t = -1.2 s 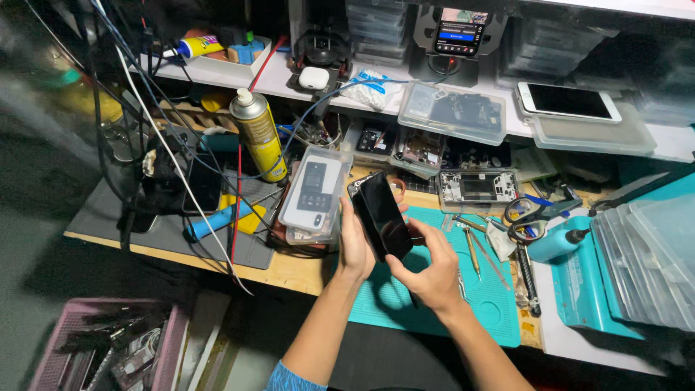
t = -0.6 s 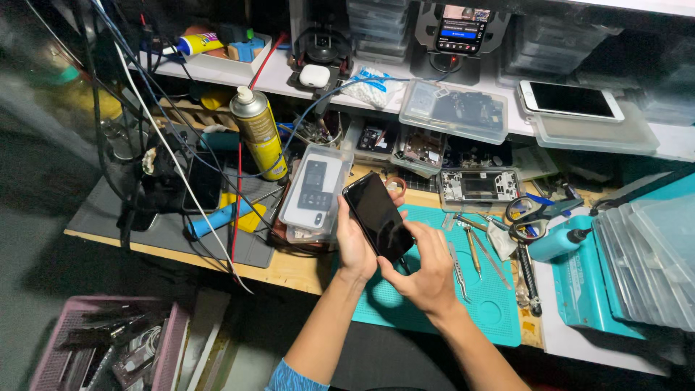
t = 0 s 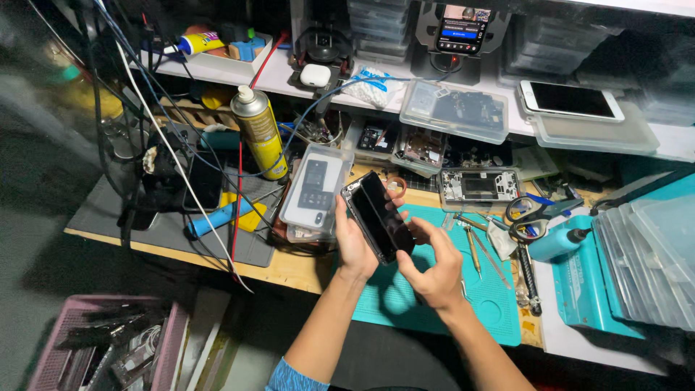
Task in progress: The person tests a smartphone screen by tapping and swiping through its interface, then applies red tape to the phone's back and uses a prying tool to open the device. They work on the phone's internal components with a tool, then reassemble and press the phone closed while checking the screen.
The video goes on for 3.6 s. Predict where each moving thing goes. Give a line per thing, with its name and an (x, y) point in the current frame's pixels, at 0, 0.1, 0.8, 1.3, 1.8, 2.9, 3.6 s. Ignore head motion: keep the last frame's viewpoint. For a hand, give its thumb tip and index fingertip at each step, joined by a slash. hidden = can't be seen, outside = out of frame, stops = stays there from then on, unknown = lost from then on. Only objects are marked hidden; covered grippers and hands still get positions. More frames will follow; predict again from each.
black smartphone with loose screen: (377, 217) (374, 218) (375, 216) (373, 214) (377, 215) (367, 216) (361, 214)
left hand: (336, 196)/(383, 183) (335, 194)/(385, 183) (340, 191)/(382, 181) (376, 190)/(381, 189) (377, 190)/(383, 192) (365, 193)/(364, 196) (358, 191)/(364, 188)
right hand: (401, 253)/(414, 220) (409, 247)/(417, 217) (416, 242)/(419, 216) (408, 259)/(414, 242) (403, 250)/(403, 236) (394, 250)/(392, 236) (390, 253)/(390, 239)

